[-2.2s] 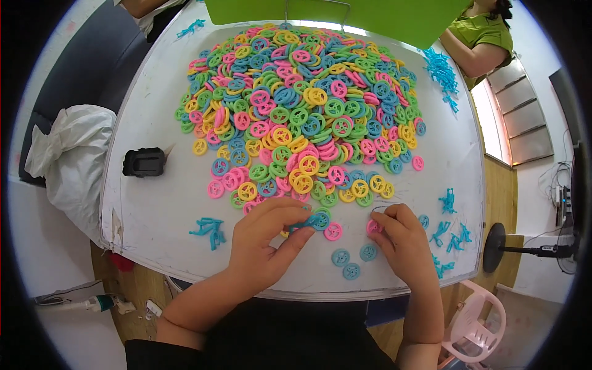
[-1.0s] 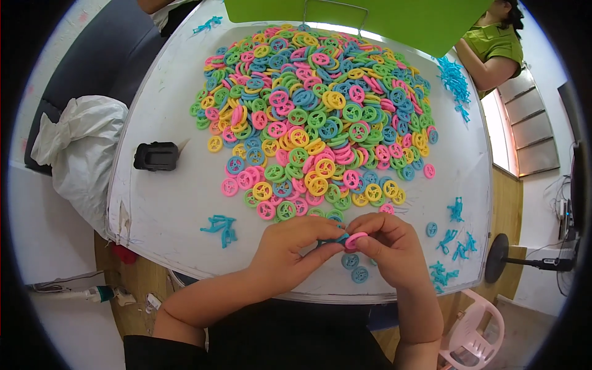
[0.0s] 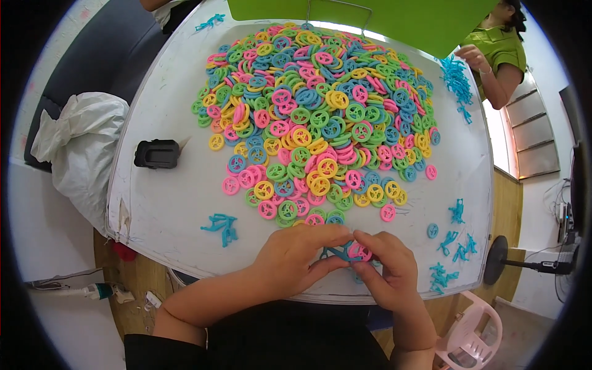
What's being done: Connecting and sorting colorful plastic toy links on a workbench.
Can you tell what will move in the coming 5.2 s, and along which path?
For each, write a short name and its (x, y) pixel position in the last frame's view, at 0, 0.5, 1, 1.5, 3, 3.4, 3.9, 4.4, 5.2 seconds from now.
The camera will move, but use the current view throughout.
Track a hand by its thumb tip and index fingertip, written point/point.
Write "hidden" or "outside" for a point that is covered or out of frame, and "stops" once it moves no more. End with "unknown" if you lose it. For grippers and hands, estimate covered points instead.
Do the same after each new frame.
teal plastic toy frame: (337, 252) (342, 252) (327, 242) (302, 221) (351, 256) (350, 260) (348, 260) (356, 266) (398, 331)
pink plastic wheel: (359, 251) (357, 251) (352, 244) (326, 223) hidden (338, 272) (337, 273) hidden hidden
pink plastic wheel: (314, 221) (314, 221) (314, 221) hidden (360, 248) (357, 253) (358, 254) (364, 268) hidden
left hand: (342, 265)/(346, 232) (341, 265)/(340, 239) (310, 238)/(320, 231) (297, 218)/(287, 195) (342, 259)/(342, 250) (342, 261)/(340, 253) (342, 261)/(340, 252) (349, 285)/(354, 265) (322, 246)/(329, 239)
right hand: (356, 262)/(357, 232) (353, 266)/(352, 238) (364, 233)/(351, 215) (325, 240)/(316, 225) (357, 253)/(361, 233) (350, 266)/(355, 237) (350, 266)/(357, 239) (362, 272)/(358, 248) (399, 335)/(396, 331)

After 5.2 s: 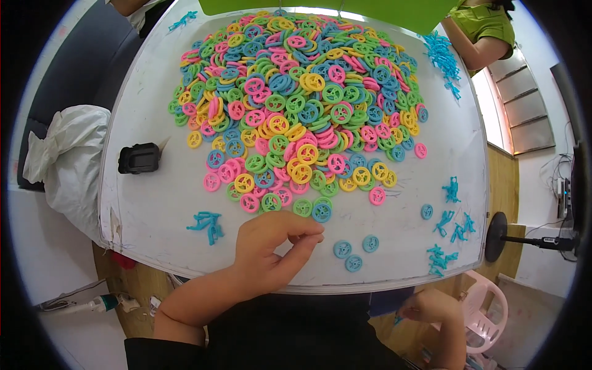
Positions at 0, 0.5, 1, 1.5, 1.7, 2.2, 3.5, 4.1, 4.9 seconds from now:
teal plastic toy frame: (453, 186) (453, 186) (453, 186) (448, 200) (455, 201) (336, 263) (320, 237) (319, 244) (323, 251)
yellow plastic wheel: (380, 171) (380, 171) (380, 171) (380, 171) (380, 171) (380, 171) (364, 227) (353, 241) (349, 253)
left hand: (307, 237)/(314, 229) (283, 218)/(287, 209) (295, 223)/(296, 215) (297, 227)/(301, 219) (300, 228)/(304, 219) (338, 277)/(346, 244) (326, 245)/(330, 229) (329, 255)/(334, 244) (334, 265)/(330, 232)
right hand: (402, 322)/(398, 316) (386, 329)/(378, 325) (456, 199)/(462, 183) (448, 198)/(451, 196) (459, 194)/(460, 195) (352, 257)/(353, 249) (367, 224)/(368, 217) (356, 237)/(355, 234) (343, 271)/(343, 239)

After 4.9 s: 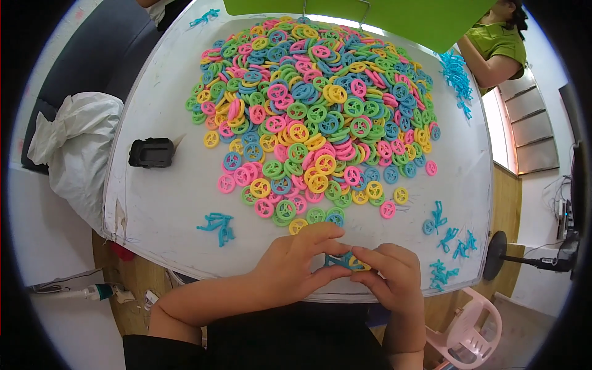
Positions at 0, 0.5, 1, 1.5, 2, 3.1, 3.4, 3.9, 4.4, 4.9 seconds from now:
teal plastic toy frame: (339, 261) (360, 264) (344, 252) (344, 251) (353, 254) (351, 260) (353, 275) (378, 311) hidden hidden
yellow plastic wheel: (359, 264) (376, 256) (361, 261) (350, 269) (351, 264) (336, 271) hidden hidden hidden hidden
yellow plastic wheel: (375, 190) (375, 190) (372, 191) (369, 253) (362, 247) (358, 260) (359, 272) (385, 302) hidden hidden
left hand: (342, 274)/(342, 242) (344, 285)/(358, 272) (330, 250)/(342, 235) (334, 251)/(342, 236) (341, 261)/(346, 248) (338, 263)/(341, 252) (340, 279)/(343, 273) (345, 304)/(355, 277) (346, 282)/(353, 275) (345, 275)/(349, 269)
right hand: (351, 280)/(354, 250) (377, 259)/(364, 239) (375, 202)/(376, 185) (372, 249)/(371, 243) (363, 242)/(365, 241) (352, 267)/(356, 244) (357, 277)/(349, 255) (398, 313)/(395, 298) (393, 307)/(395, 302) (444, 212)/(449, 204)

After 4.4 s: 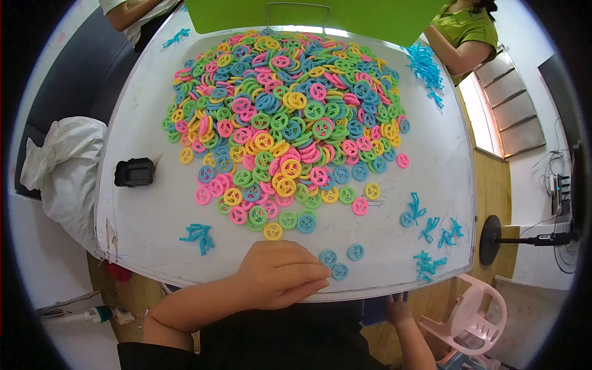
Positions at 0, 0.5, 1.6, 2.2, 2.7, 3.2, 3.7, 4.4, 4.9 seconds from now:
teal plastic toy frame: (415, 207) (416, 203) (312, 262) (299, 246) (272, 213) (278, 214) (283, 214) (306, 229) (306, 229)
blue plastic wheel: (306, 223) (306, 223) (306, 223) (306, 223) (304, 227) (305, 227) (314, 221) (323, 223) (323, 226)
left hand: (322, 280)/(327, 272) (320, 273)/(322, 267) (317, 279)/(322, 252) (304, 260)/(305, 240) (276, 223)/(274, 203) (281, 223)/(279, 205) (284, 225)/(284, 206) (303, 241)/(304, 224) (302, 241)/(303, 226)
right hand: (388, 302)/(389, 297) (422, 203)/(425, 194) (332, 274)/(329, 262) (375, 227)/(373, 207) (320, 237)/(309, 218) (315, 243)/(311, 218) (327, 230)/(318, 215) (327, 214)/(326, 217) (324, 223)/(321, 213)

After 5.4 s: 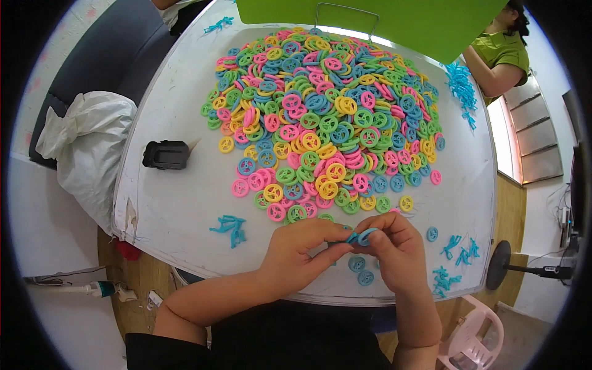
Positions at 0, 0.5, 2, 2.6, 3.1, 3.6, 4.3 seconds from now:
teal plastic toy frame: (351, 238) (346, 232) (359, 258) (356, 254) (352, 251) (350, 251) (342, 250)
blue plastic wheel: (367, 237) (358, 236) (378, 258) (365, 257) (363, 259) (361, 262) hidden
blue plastic wheel: (396, 183) (396, 183) (396, 183) (396, 183) (399, 185) (378, 246) (361, 242)
left hand: (341, 248)/(347, 233) (342, 248)/(345, 234) (357, 279)/(360, 256) (344, 258)/(356, 241) (343, 255)/(350, 238) (343, 256)/(347, 238) (346, 257)/(344, 237)
right hand: (370, 234)/(365, 228) (366, 226)/(367, 228) (383, 254)/(372, 240) (400, 199)/(403, 182) (399, 197)/(401, 184) (378, 248)/(374, 238) (357, 246)/(358, 236)

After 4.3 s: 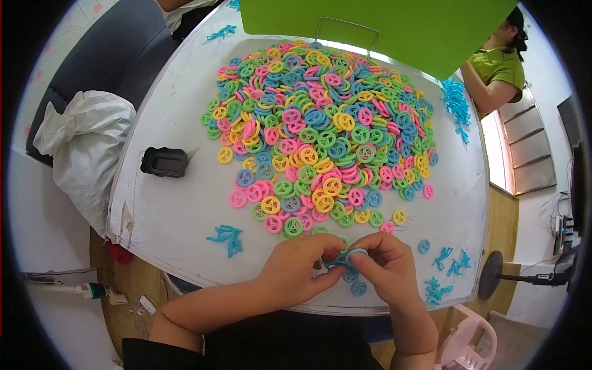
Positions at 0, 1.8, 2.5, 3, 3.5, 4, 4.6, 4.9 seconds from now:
teal plastic toy frame: (338, 262) (347, 268) (344, 269) (343, 263) (341, 263) (351, 267) (449, 314) (399, 338)
blue plastic wheel: hidden (356, 284) (344, 280) hidden hidden hidden hidden hidden
blue plastic wheel: (357, 254) (358, 259) (359, 258) (358, 258) (354, 258) (355, 262) (462, 316) hidden
left hand: (341, 269)/(340, 249) (340, 267)/(346, 256) (338, 268)/(346, 257) (338, 270)/(341, 259) (336, 267)/(336, 257) (337, 271)/(338, 261) (339, 286)/(349, 264) (330, 275)/(340, 270)
right hand: (352, 258)/(353, 249) (357, 259)/(358, 251) (358, 256)/(358, 247) (354, 269)/(358, 241) (350, 273)/(352, 243) (356, 271)/(354, 249) (456, 321)/(459, 309) (410, 335)/(411, 332)

